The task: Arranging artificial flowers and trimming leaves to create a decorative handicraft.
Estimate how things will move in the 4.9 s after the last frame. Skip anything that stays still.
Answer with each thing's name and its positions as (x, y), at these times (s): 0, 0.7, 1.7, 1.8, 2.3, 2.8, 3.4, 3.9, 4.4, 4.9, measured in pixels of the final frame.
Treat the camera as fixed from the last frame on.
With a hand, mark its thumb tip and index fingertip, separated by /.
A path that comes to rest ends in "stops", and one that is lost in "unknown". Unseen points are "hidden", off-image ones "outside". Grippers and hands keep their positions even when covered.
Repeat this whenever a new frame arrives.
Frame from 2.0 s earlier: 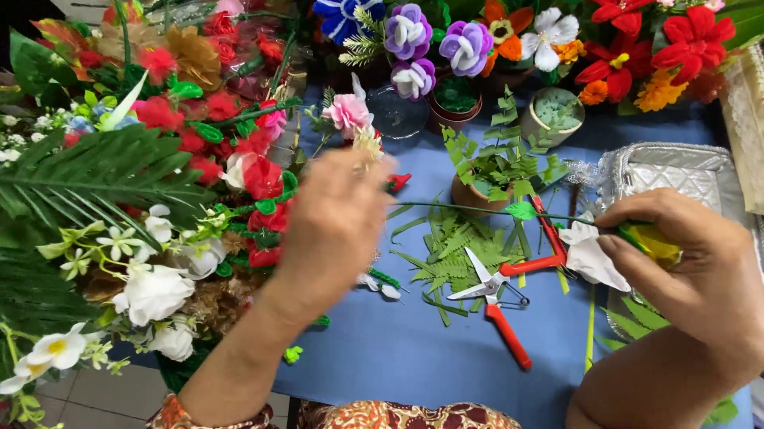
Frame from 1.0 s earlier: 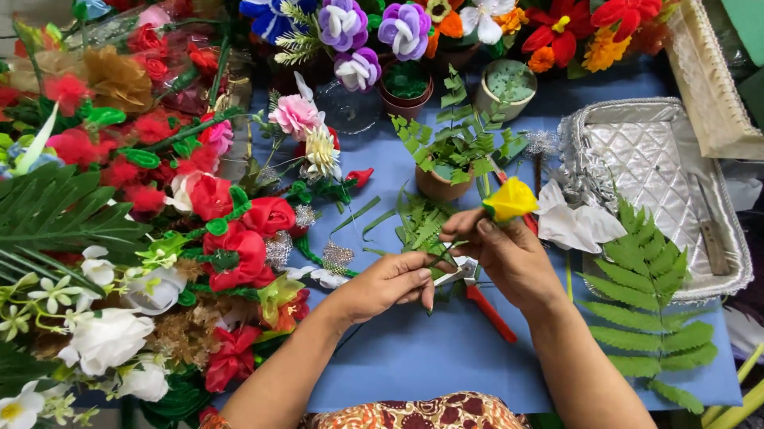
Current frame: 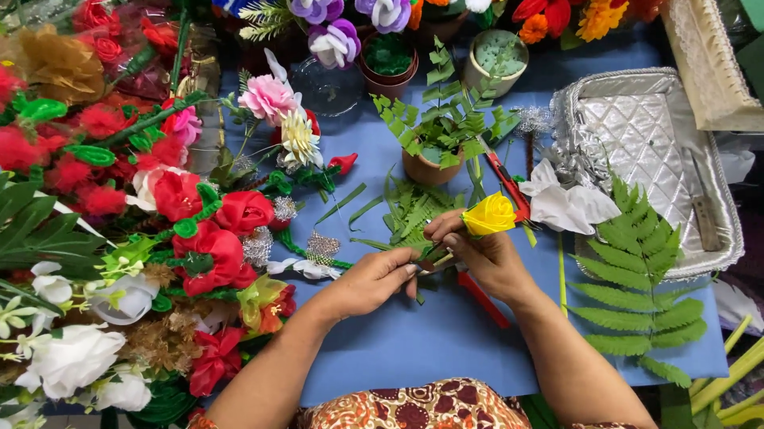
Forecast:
yellow artificial rose with green stem: (488, 216) (479, 222) (459, 187) (449, 177) (423, 156) (372, 130) (389, 142) (374, 138) (368, 133) (435, 156)
red-handled snips with silver blades: (467, 278) (467, 278) (467, 278) (467, 278) (454, 270) (463, 266) (450, 275) (445, 269) (433, 283) (424, 275)
left hand: (411, 265)/(429, 267) (408, 261)/(427, 263) (397, 252)/(413, 260) (394, 246)/(410, 253) (387, 240)/(403, 241) (373, 227)/(389, 229) (390, 240)/(406, 242) (384, 232)/(399, 236) (381, 226)/(396, 229) (403, 243)/(419, 251)
right hand: (448, 236)/(435, 238) (433, 250)/(424, 240) (460, 264)/(468, 222) (451, 283)/(466, 223) (462, 289)/(471, 223) (474, 272)/(466, 220) (458, 273)/(448, 236) (440, 263)/(431, 227) (427, 276)/(427, 231) (419, 276)/(427, 235)

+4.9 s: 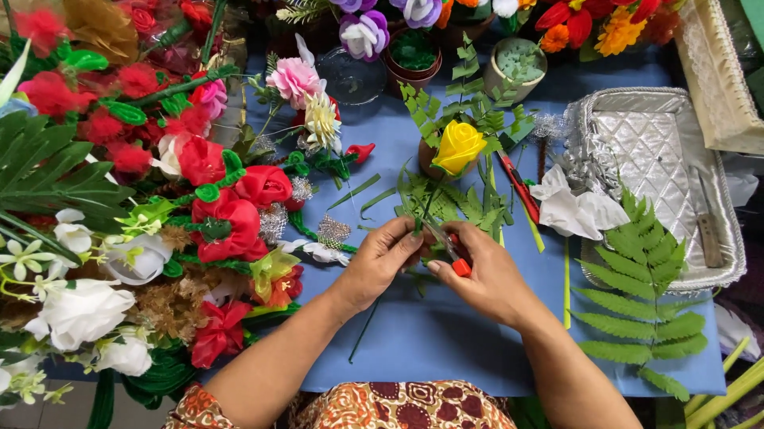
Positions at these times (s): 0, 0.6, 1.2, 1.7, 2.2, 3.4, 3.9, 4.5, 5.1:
yellow artificial rose with green stem: (457, 148) (460, 156) (449, 156) (451, 156) (458, 155) (483, 172) (483, 184) (469, 180) (444, 155)
red-handled snips with silver blades: (450, 248) (446, 251) (440, 250) (443, 249) (446, 247) (445, 249) (445, 250) (440, 253) (424, 245)
left hand: (418, 231)/(433, 240) (426, 240)/(437, 251) (419, 238)/(437, 237) (420, 237)/(436, 241) (423, 235)/(433, 244) (422, 250)/(436, 239) (438, 255)/(432, 249) (428, 245)/(430, 227) (420, 242)/(418, 224)
right hand: (432, 265)/(441, 227) (429, 267)/(434, 231) (426, 267)/(434, 245) (429, 266)/(436, 244) (429, 262)/(436, 237) (439, 267)/(439, 229) (437, 266)/(442, 223) (428, 258)/(439, 223) (421, 288)/(425, 228)

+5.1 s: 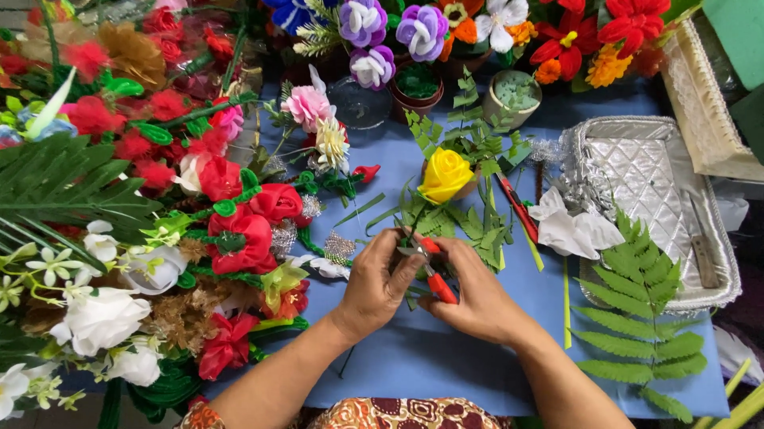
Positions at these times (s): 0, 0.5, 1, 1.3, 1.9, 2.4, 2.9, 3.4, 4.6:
yellow artificial rose with green stem: (445, 176) (470, 186) (482, 196) (494, 211) (496, 213) (492, 210) (486, 199) (481, 202) (470, 192)
red-handled snips with silver blades: (426, 261) (438, 257) (442, 258) (445, 259) (443, 259) (443, 262) (443, 260) (439, 264) (436, 267)
left hand: (422, 257)/(420, 241) (413, 254)/(431, 230) (411, 259)/(423, 257) (415, 268)/(424, 252) (415, 270)/(423, 248) (416, 270)/(424, 249) (413, 261)/(421, 242) (433, 272)/(419, 225) (415, 253)/(424, 238)
right hand: (423, 304)/(427, 245) (427, 286)/(432, 252) (430, 291)/(435, 247) (441, 288)/(441, 250) (431, 285)/(440, 260) (432, 280)/(444, 266) (439, 277)/(444, 265) (438, 286)/(443, 267) (434, 295)/(440, 279)

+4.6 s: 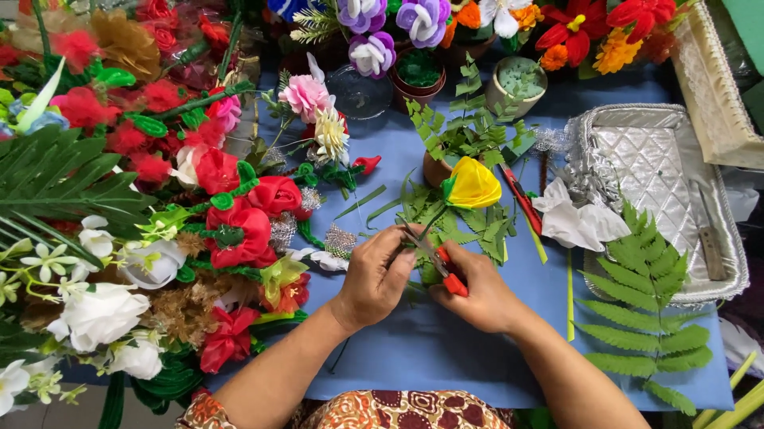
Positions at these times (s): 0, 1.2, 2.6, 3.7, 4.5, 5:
yellow artificial rose with green stem: (472, 184) (463, 179) (474, 190) (495, 218) (453, 281) (422, 296)
red-handled snips with silver blades: (437, 260) (447, 248) (446, 259) (465, 241) stops
left hand: (415, 245)/(424, 230) (412, 241)/(423, 261) (411, 236)/(420, 255) (430, 255)/(436, 272) (430, 259)/(424, 278) (420, 250)/(423, 268)
right hand: (435, 288)/(441, 271) (461, 258)/(468, 247) (444, 289)/(450, 260) (449, 269)/(446, 240) (440, 271)/(442, 260) (436, 270)/(425, 256)

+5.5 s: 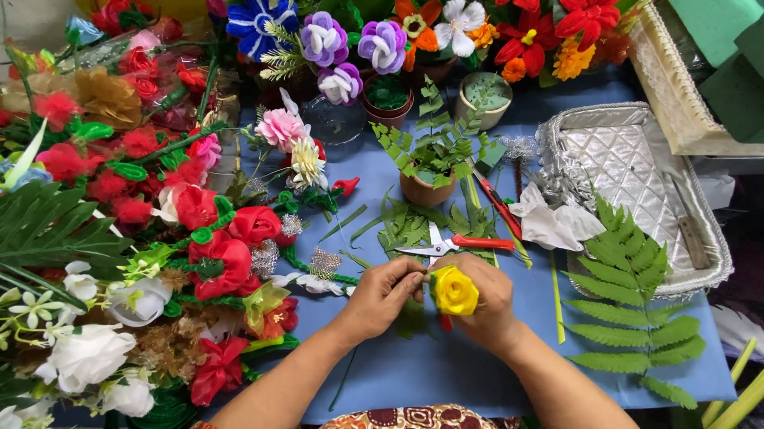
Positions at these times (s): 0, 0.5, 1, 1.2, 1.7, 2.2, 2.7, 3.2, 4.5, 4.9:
yellow artificial rose with green stem: (454, 291) (475, 229) (464, 227) (469, 226) (477, 248) (395, 318) (480, 252) (436, 230) (396, 315) (480, 232)
left hand: (421, 274)/(432, 277) (426, 280)/(437, 285) (423, 279)/(430, 282) (423, 280)/(430, 286) (414, 270)/(424, 282) (398, 261)/(408, 268) (413, 268)/(423, 267) (423, 286)/(438, 285) (402, 264)/(415, 271) (418, 275)/(429, 275)
right hand: (433, 282)/(433, 275) (446, 247)/(441, 255) (440, 242)/(437, 246) (444, 243)/(442, 245) (444, 254)/(441, 259) (397, 299)/(391, 284) (447, 260)/(442, 263) (428, 248)/(433, 272) (403, 289)/(399, 285) (447, 247)/(447, 252)

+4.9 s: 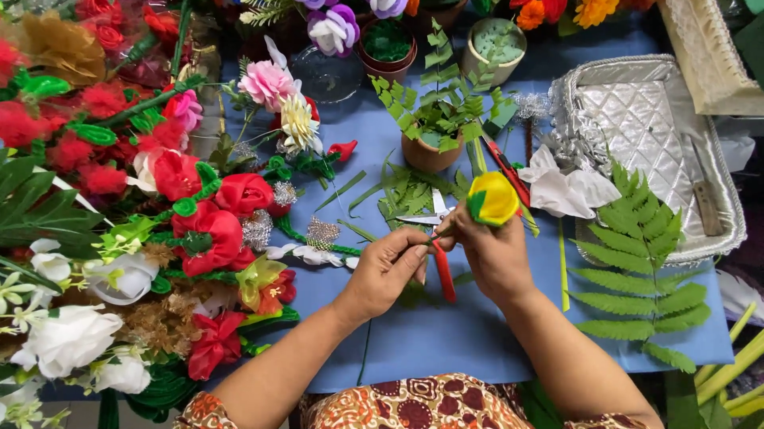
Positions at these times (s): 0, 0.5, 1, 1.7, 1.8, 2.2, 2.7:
yellow artificial rose with green stem: (492, 199) (422, 205) (490, 204) (426, 276) (464, 249) (473, 185) (440, 189)
left hand: (424, 245)/(435, 246) (434, 260)/(448, 261) (418, 243)/(430, 255) (405, 229)/(416, 233) (410, 234)/(422, 237) (430, 255)/(440, 259) (427, 253)/(439, 264)
right hand: (455, 215)/(455, 221) (422, 225)/(435, 240) (448, 220)/(447, 222) (414, 256)/(411, 245) (435, 250)/(432, 241) (450, 212)/(447, 222) (431, 215)/(431, 223)

